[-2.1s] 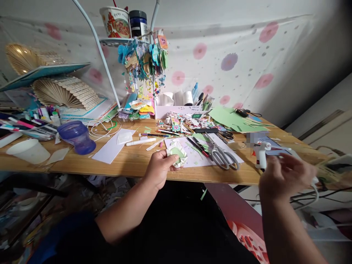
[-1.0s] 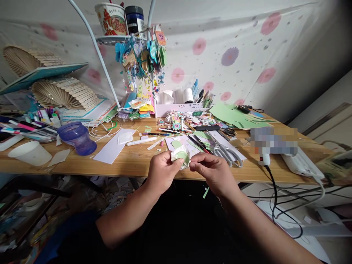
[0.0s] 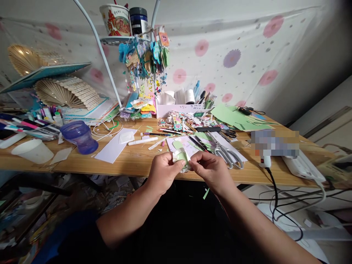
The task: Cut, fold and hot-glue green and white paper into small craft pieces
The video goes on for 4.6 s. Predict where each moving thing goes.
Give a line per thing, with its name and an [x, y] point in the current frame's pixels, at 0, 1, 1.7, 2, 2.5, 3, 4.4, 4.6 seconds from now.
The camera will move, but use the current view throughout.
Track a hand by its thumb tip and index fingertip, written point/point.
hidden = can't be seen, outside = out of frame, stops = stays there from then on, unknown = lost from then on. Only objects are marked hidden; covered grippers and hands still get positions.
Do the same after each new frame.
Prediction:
green and white pleated paper piece: [181, 159] [183, 161] [185, 165] [185, 167] [186, 170] [187, 171] [179, 150] [178, 152]
white hot glue gun: [266, 155] [266, 155] [266, 155] [266, 155] [266, 155] [266, 155] [279, 147] [264, 162]
left hand: [186, 161]/[186, 162] [188, 163]/[186, 166] [190, 166]/[187, 169] [189, 168]/[184, 171] [189, 170]/[183, 174] [188, 169]/[183, 175] [181, 152]/[181, 156] [181, 152]/[181, 155]
right hand: [188, 162]/[191, 166] [188, 158]/[189, 162] [187, 159]/[189, 162] [187, 159]/[188, 162] [187, 162]/[190, 164] [187, 164]/[190, 167] [255, 151]/[259, 155] [232, 170]/[231, 163]

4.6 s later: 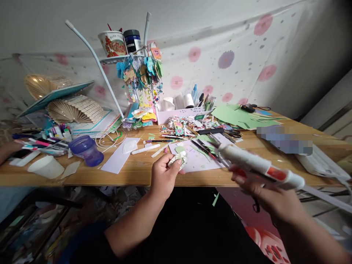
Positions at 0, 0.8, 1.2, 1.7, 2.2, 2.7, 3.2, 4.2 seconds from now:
green and white pleated paper piece: [179, 158] [174, 156] [173, 156] [177, 156] [181, 160] [187, 173] stops
white hot glue gun: [259, 167] [218, 177] [218, 178] [275, 144] [271, 159] stops
left hand: [182, 159]/[181, 161] [178, 158]/[178, 162] [176, 158]/[175, 163] [178, 157]/[178, 157] [183, 160]/[185, 160] [190, 170]/[190, 172] [190, 171]/[187, 175] [189, 173]/[186, 178]
right hand: [235, 175]/[233, 167] [208, 183]/[218, 190] [209, 186]/[215, 191] [257, 149]/[262, 156] [271, 159]/[275, 155] [197, 171]/[196, 174] [191, 173]/[195, 176] [192, 170]/[194, 173]

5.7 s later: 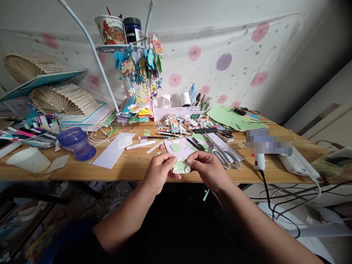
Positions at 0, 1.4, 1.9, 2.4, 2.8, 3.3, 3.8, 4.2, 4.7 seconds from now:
green and white pleated paper piece: [181, 166] [185, 174] [178, 152] [173, 151] [168, 151] stops
white hot glue gun: [260, 158] [260, 158] [260, 149] [234, 163] [206, 170] [204, 172] [204, 173] [205, 172] [206, 175]
left hand: [178, 157]/[178, 164] [187, 168]/[183, 173] [175, 152]/[171, 158] [170, 149]/[166, 156] [165, 150]/[161, 159] [166, 152]/[163, 160] [165, 152]/[163, 162] [165, 152]/[163, 162] [163, 151]/[161, 160]
right hand: [188, 160]/[189, 164] [188, 164]/[190, 169] [250, 151]/[259, 153] [218, 173]/[220, 168] [198, 177]/[201, 181] [197, 181]/[201, 184] stops

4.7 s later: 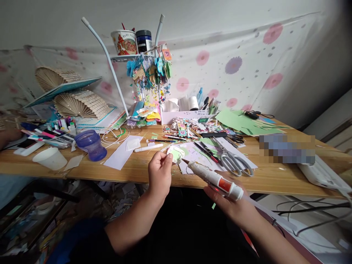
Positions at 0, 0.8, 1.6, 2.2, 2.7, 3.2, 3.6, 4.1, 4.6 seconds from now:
green and white pleated paper piece: [176, 153] [176, 154] [176, 154] [178, 154] [177, 152] [178, 157] [181, 164] [179, 164] [178, 159]
white hot glue gun: [216, 180] [213, 179] [213, 179] [215, 183] [214, 183] [215, 176] [219, 172] [227, 172] [219, 175]
left hand: [171, 154]/[169, 163] [171, 154]/[169, 162] [171, 154]/[169, 163] [174, 158]/[174, 163] [172, 155]/[172, 161] [175, 156]/[170, 162] [178, 159]/[171, 166] [177, 158]/[169, 165] [176, 156]/[171, 163]
right hand: [206, 186]/[210, 191] [205, 186]/[214, 192] [205, 185]/[215, 193] [206, 186]/[215, 195] [205, 186]/[213, 194] [207, 189]/[213, 195] [212, 188]/[217, 193] [222, 190]/[224, 196] [209, 187]/[216, 193]

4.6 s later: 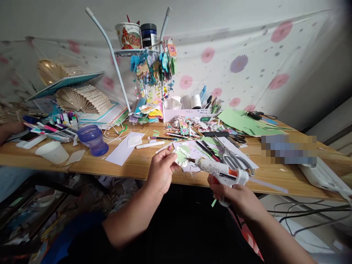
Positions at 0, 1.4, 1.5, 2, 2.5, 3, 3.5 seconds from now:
green and white pleated paper piece: [181, 155] [182, 155] [181, 153] [180, 146] stops
white hot glue gun: [223, 172] [226, 172] [228, 172] [230, 169] [227, 170] [218, 173] [218, 174]
right hand: [212, 184]/[218, 190] [214, 184]/[219, 189] [213, 183]/[219, 189] [212, 176]/[217, 182] [209, 176]/[213, 181] [207, 180]/[209, 184] [207, 181]/[208, 185]

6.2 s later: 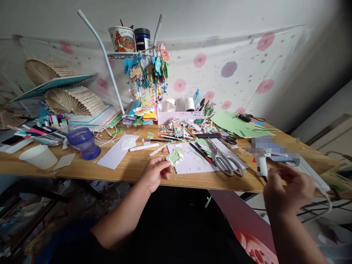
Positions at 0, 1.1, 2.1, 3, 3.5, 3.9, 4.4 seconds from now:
green and white pleated paper piece: [175, 156] [145, 161] stops
small thin white paper piece: [129, 142] [129, 142] [129, 142] [178, 147] [178, 146] [180, 148] [183, 148]
left hand: [173, 162]/[169, 167] [141, 160]/[138, 164] [130, 143]/[131, 141] [183, 160]/[180, 158] [179, 155]/[181, 154] [180, 155]/[182, 154] [184, 162]/[181, 158]
right hand: [262, 171]/[256, 169] [179, 155]/[180, 154] [184, 149]/[181, 148] [186, 145]/[182, 146] [184, 147]/[183, 147] [187, 147]/[184, 146] [192, 141]/[190, 140]

